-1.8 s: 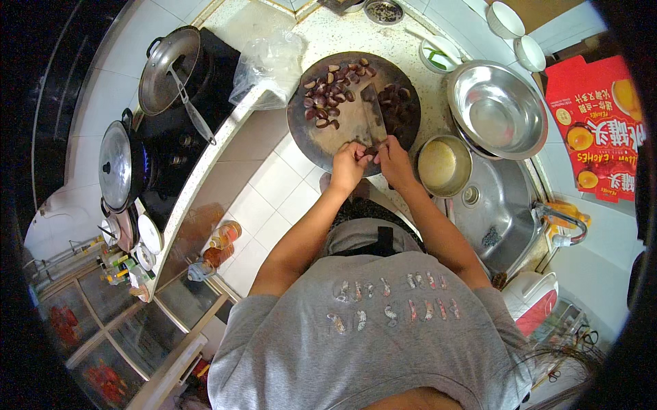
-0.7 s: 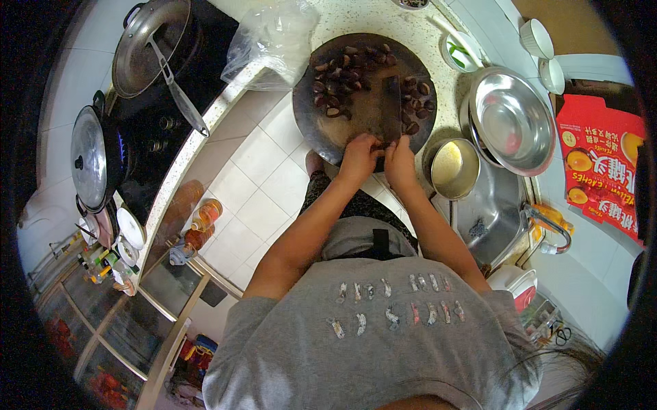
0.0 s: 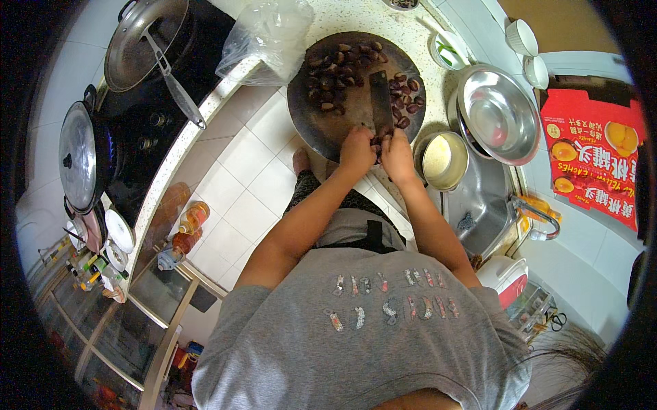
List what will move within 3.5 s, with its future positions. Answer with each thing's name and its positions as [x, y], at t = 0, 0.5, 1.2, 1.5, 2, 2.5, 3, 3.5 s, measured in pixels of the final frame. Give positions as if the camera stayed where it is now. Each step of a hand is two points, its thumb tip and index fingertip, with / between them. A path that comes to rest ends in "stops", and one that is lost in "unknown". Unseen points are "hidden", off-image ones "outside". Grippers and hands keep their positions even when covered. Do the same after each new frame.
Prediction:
steel cleaver with black handle: [382, 105] [381, 114] [385, 114] [394, 113] [394, 111] [388, 110] stops
right hand: [387, 136]/[390, 136] [386, 151]/[391, 149] [392, 150]/[396, 151] [392, 144]/[394, 144] [391, 144]/[392, 142] [386, 146]/[392, 144] [384, 146]/[389, 142] [384, 141]/[389, 138]

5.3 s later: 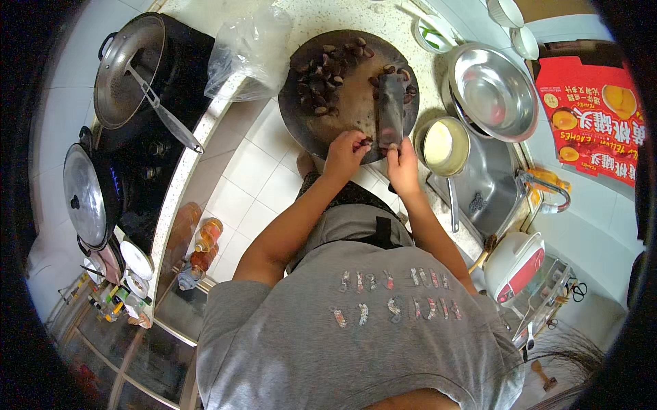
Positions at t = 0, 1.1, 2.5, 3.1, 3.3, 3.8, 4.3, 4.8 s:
steel cleaver with black handle: [390, 112] [381, 109] [370, 104] [364, 99] [366, 100] [377, 103] [384, 109] [377, 108]
right hand: [392, 147]/[394, 145] [384, 142]/[387, 138] [376, 138]/[380, 136] [373, 135]/[377, 128] [374, 136]/[379, 129] [386, 135]/[392, 134] [386, 140]/[390, 138] [382, 143]/[387, 141]

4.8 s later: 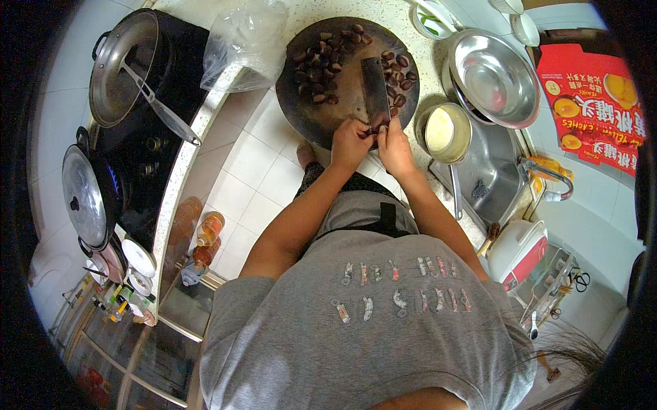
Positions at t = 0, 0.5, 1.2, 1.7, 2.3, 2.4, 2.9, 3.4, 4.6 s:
steel cleaver with black handle: [376, 94] [370, 95] [393, 84] [415, 94] [379, 108] [386, 107] [380, 89] [365, 87] [366, 89]
dark brown chestnut: [369, 131] [366, 133] [371, 128] [377, 98] hidden hidden hidden hidden hidden
dark brown chestnut: hidden hidden hidden hidden [338, 114] [358, 119] [368, 122] [366, 122] [368, 127]
left hand: [373, 136]/[364, 129] [372, 135]/[365, 133] [375, 133]/[365, 130] [369, 106]/[368, 99] [342, 119]/[336, 109] [360, 124]/[354, 114] [369, 128]/[363, 121] stops
right hand: [382, 129]/[387, 127] [377, 131]/[383, 127] [397, 120]/[401, 117] [415, 121]/[412, 118] [389, 139]/[393, 137] [394, 137]/[397, 136] [386, 120]/[388, 120] [375, 121]/[381, 121] [372, 123]/[377, 118]

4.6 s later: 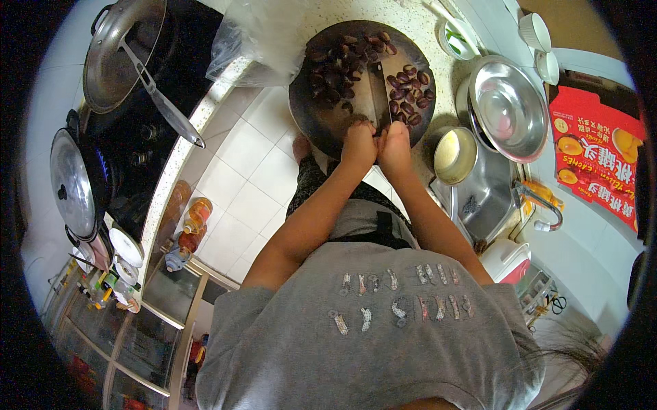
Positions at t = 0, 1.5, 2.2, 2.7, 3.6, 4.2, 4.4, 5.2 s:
steel cleaver with black handle: [380, 96] [403, 103] [396, 104] [398, 102] [389, 100] [384, 95] [383, 94] [420, 111]
dark brown chestnut: [376, 135] [379, 138] [378, 135] [379, 134] [378, 139] [377, 136] [377, 136] [381, 118]
left hand: [374, 134]/[370, 130] [379, 145]/[374, 139] [381, 144]/[373, 134] [383, 143]/[375, 134] [382, 144]/[376, 135] [381, 137]/[375, 132] [380, 139]/[375, 134] [378, 116]/[375, 113]
right hand: [381, 132]/[387, 128] [404, 135]/[406, 138] [396, 137]/[399, 135] [396, 136]/[401, 136] [392, 136]/[398, 134] [388, 131]/[395, 128] [388, 131]/[395, 129] [418, 140]/[417, 134]

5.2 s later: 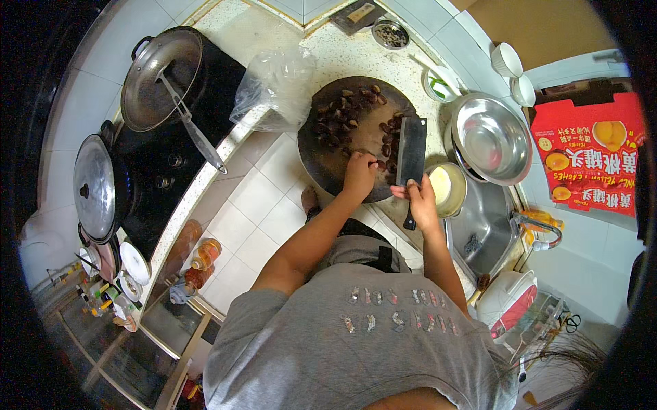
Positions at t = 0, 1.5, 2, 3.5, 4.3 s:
steel cleaver with black handle: [411, 155] [385, 169] [382, 155] [376, 141] [384, 144]
dark brown chestnut: hidden [359, 175] [364, 174] [371, 178] [375, 179]
left hand: [375, 163]/[373, 160] [360, 179]/[356, 171] [360, 179]/[357, 172] [371, 181]/[368, 176] [374, 185]/[371, 177]
right hand: [411, 181]/[409, 176] [392, 201]/[396, 198] [387, 188]/[388, 188] [382, 171]/[386, 169] [391, 175]/[396, 173]

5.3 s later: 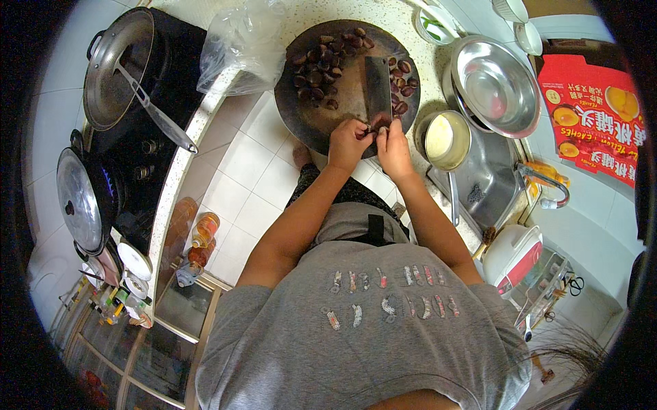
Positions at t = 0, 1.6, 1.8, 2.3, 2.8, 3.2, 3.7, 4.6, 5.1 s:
steel cleaver with black handle: [378, 93] [388, 77] [417, 92] [396, 109] [377, 116] [380, 106] [373, 93] [363, 91] [370, 94]
dark brown chestnut: [368, 130] [367, 125] [365, 116] [369, 110] hidden hidden hidden hidden hidden
dark brown chestnut: hidden hidden hidden hidden [335, 116] [358, 128] [360, 130] [359, 134] [363, 135]
left hand: [371, 135]/[363, 128] [373, 129]/[364, 127] [368, 117]/[361, 113] [325, 102]/[322, 92] [338, 122]/[334, 109] [358, 136]/[355, 122] [362, 136]/[355, 129] [362, 135]/[355, 135] [365, 137]/[358, 134]
right hand: [382, 130]/[387, 127] [391, 113]/[395, 112] [414, 117]/[412, 112] [398, 142]/[398, 140] [389, 149]/[393, 146] [384, 136]/[382, 132] [376, 123]/[381, 124] [369, 129]/[373, 125] [372, 129]/[377, 130]

